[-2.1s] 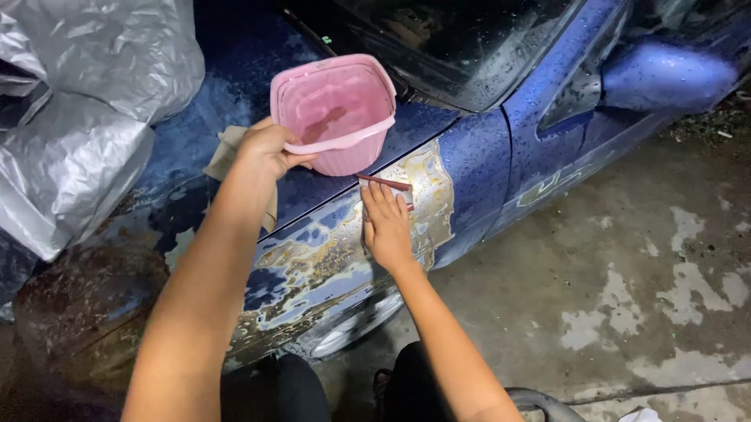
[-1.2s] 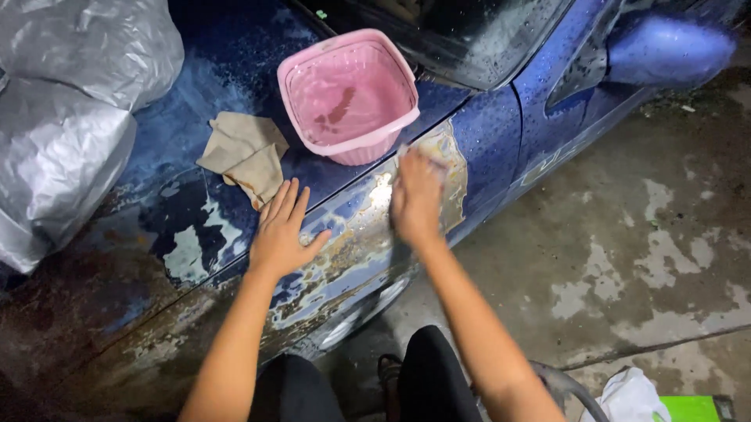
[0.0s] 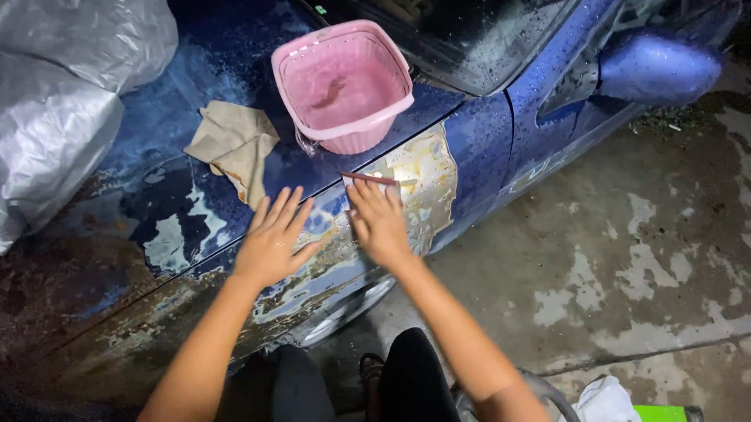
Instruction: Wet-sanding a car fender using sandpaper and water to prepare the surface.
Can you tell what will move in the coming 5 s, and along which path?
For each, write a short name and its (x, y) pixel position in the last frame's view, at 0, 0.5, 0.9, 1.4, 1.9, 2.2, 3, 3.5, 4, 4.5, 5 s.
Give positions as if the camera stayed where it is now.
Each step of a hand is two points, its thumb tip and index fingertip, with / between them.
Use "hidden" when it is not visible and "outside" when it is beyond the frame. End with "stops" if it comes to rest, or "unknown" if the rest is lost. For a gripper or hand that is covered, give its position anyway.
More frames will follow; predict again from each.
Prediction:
folded sandpaper sheet: (371, 190) (420, 166) (450, 147) (373, 198) (399, 181) (346, 221) (366, 223) (373, 189) (368, 204) (371, 222) (427, 171)
left hand: (321, 241)/(312, 199) (315, 246)/(310, 203) (316, 245)/(312, 202) (319, 244)/(313, 199) (317, 246)/(305, 200) (312, 242)/(296, 200) (313, 241)/(297, 202) (314, 239)/(297, 201) (313, 240)/(295, 201) (311, 236)/(296, 200) (307, 229)/(296, 199)
right hand: (351, 214)/(346, 188) (402, 177)/(397, 159) (430, 163)/(432, 141) (352, 223)/(349, 197) (382, 185)/(380, 164) (328, 243)/(322, 221) (338, 253)/(338, 220) (372, 211)/(368, 200) (355, 219)/(359, 188) (339, 242)/(363, 197) (403, 181)/(443, 150)

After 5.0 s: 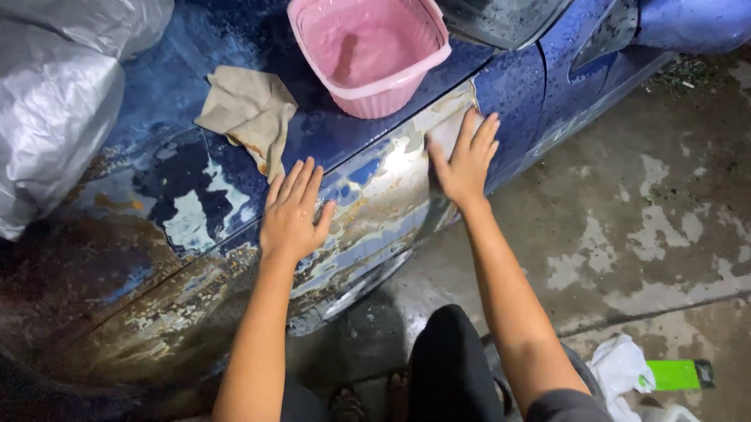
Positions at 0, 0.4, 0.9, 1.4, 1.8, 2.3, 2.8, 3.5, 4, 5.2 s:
folded sandpaper sheet: (455, 132) (449, 129) (383, 179) (388, 184) (396, 166) (445, 136) (439, 134) (374, 175) (423, 150) (396, 183)
left hand: (335, 200)/(320, 168) (335, 201)/(321, 170) (335, 202)/(321, 169) (335, 204)/(321, 171) (334, 204)/(321, 171) (339, 207)/(319, 169) (339, 207)/(320, 169) (316, 201)/(307, 166) (324, 198)/(308, 164) (329, 203)/(310, 168)
right hand: (429, 145)/(472, 109) (424, 141)/(464, 106) (356, 198)/(382, 147) (359, 210)/(376, 161) (367, 189)/(384, 140) (415, 148)/(455, 113) (409, 149)/(437, 117) (358, 204)/(354, 170) (394, 170)/(417, 134) (377, 197)/(373, 173)

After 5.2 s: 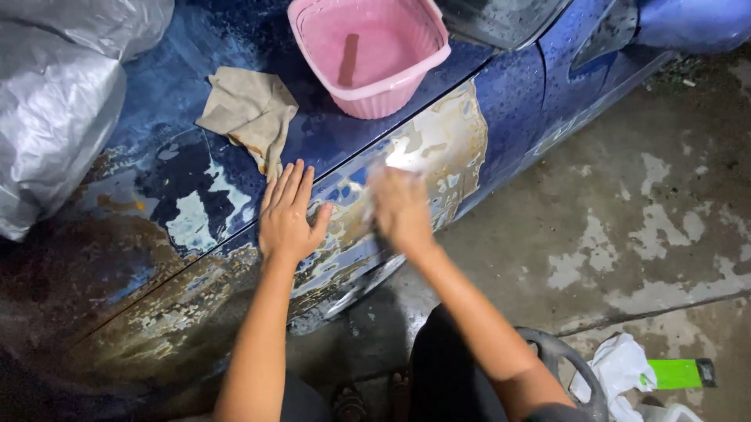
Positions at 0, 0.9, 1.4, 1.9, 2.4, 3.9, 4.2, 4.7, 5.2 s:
folded sandpaper sheet: (398, 183) (384, 184) (402, 175) (439, 156) (359, 207) (370, 202) (374, 202) (441, 128) (428, 133)
right hand: (379, 197)/(374, 172) (367, 199)/(360, 175) (378, 184)/(374, 166) (422, 161)/(433, 139) (348, 233)/(334, 214) (355, 227)/(340, 206) (353, 227)/(344, 198) (413, 144)/(417, 119) (402, 148)/(405, 133)

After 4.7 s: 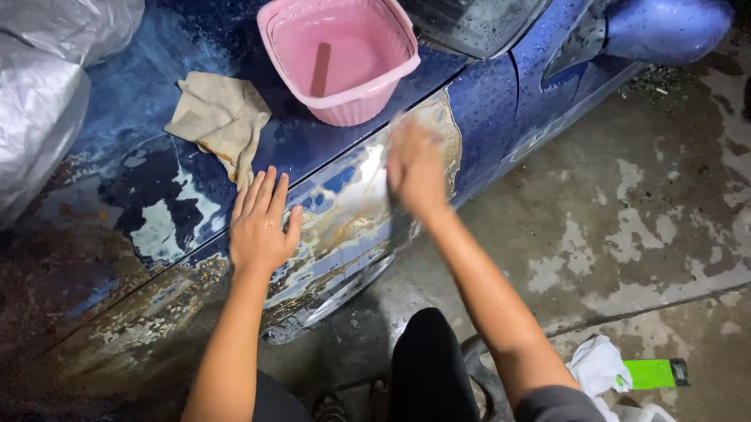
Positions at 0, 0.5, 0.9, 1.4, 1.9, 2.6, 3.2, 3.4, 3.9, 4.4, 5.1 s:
folded sandpaper sheet: (415, 135) (404, 139) (386, 152) (440, 116) (453, 112) (437, 110) (452, 98) (392, 147) (457, 109) (378, 168) (454, 82)
right hand: (388, 150)/(392, 125) (379, 154)/(381, 139) (354, 180)/(357, 147) (415, 126)/(424, 98) (417, 126)/(436, 96) (402, 124)/(419, 92) (414, 105)/(438, 80) (353, 165)/(373, 131) (419, 119)/(442, 90) (344, 188)/(356, 152) (414, 89)/(440, 64)

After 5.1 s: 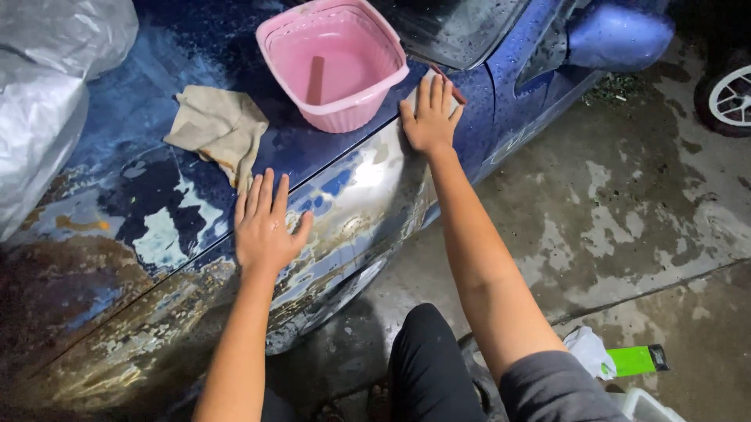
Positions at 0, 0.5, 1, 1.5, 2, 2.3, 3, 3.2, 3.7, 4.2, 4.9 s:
folded sandpaper sheet: (439, 93) (370, 178) (444, 98) (392, 152) (478, 80) (383, 167) (450, 93) (386, 168) (412, 153) (379, 188) (424, 153)
left hand: (307, 211)/(286, 175) (302, 215)/(283, 182) (305, 210)/(285, 178) (304, 215)/(283, 181) (305, 208)/(286, 172) (303, 210)/(282, 178) (339, 175)/(298, 142) (335, 177)/(299, 143) (338, 176)/(300, 144) (336, 175)/(301, 143) (302, 234)/(297, 198)
right hand: (403, 99)/(425, 77) (333, 201)/(344, 159) (407, 106)/(430, 81) (355, 171)/(367, 134) (449, 79)/(470, 62) (347, 187)/(357, 149) (417, 102)/(440, 73) (348, 195)/(364, 159) (378, 166)/(397, 135) (346, 201)/(370, 168) (392, 164)/(416, 141)

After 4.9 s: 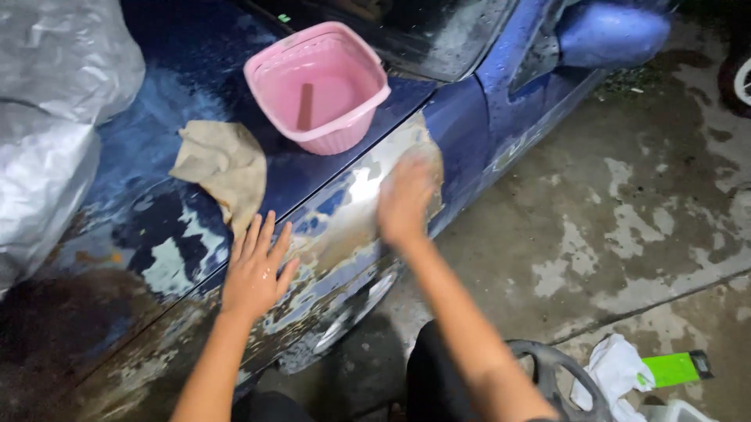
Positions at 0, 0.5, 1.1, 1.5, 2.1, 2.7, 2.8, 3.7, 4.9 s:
folded sandpaper sheet: (415, 171) (415, 150) (358, 195) (356, 195) (407, 159) (401, 190) (346, 245) (350, 238) (436, 167)
right hand: (385, 183)/(406, 160) (386, 162)/(399, 135) (332, 221)/(332, 183) (336, 219)/(333, 186) (386, 178)/(388, 150) (376, 199)/(397, 173) (314, 273)/(324, 238) (320, 261)/(330, 230) (408, 171)/(432, 151)

